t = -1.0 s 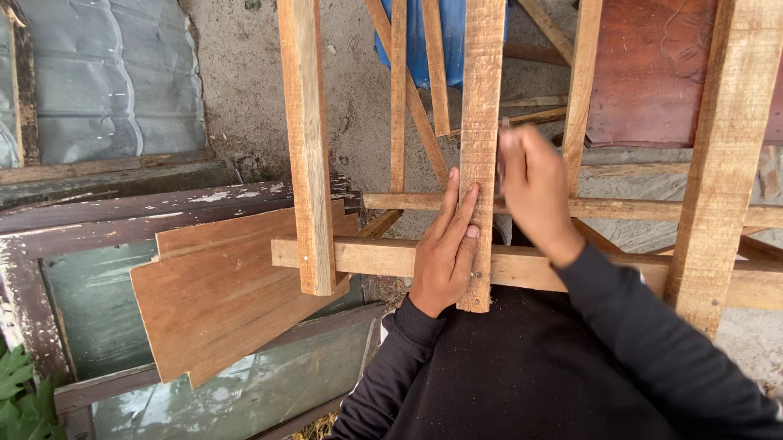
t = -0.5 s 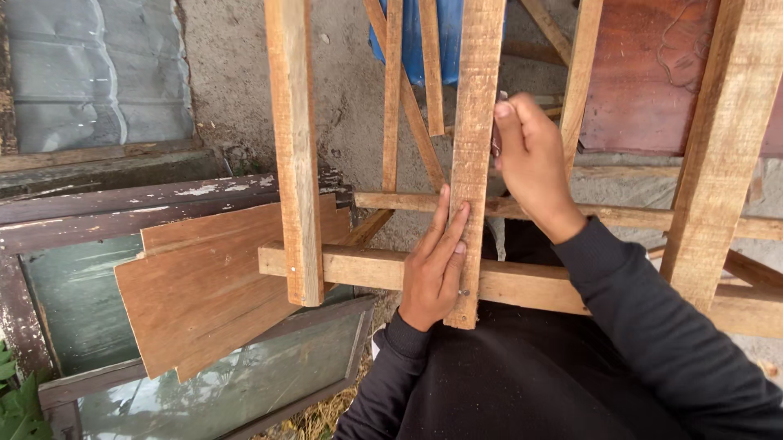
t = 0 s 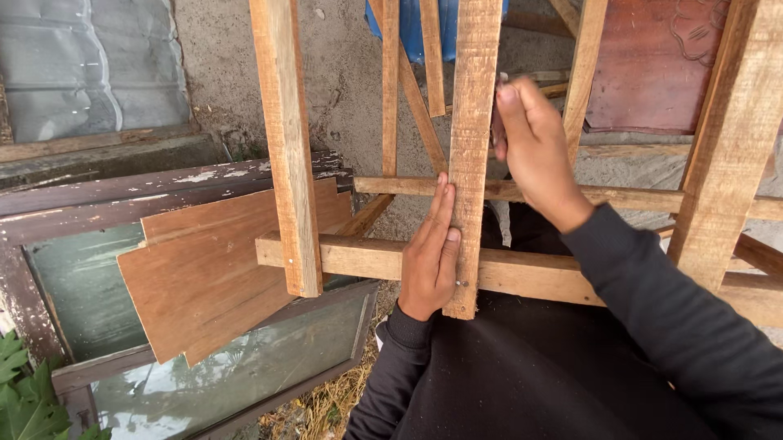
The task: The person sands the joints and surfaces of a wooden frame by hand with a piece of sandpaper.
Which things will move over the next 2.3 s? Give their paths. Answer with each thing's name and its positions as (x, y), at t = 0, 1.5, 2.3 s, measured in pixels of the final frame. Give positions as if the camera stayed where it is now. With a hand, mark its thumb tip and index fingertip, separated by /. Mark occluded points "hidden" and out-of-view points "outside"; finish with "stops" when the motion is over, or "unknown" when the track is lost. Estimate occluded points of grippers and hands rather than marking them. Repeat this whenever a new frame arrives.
left hand: (453, 228)/(448, 184) (403, 234)/(400, 217) (415, 246)/(418, 245)
right hand: (506, 94)/(495, 122) (430, 265)/(452, 261) (453, 168)/(470, 183)

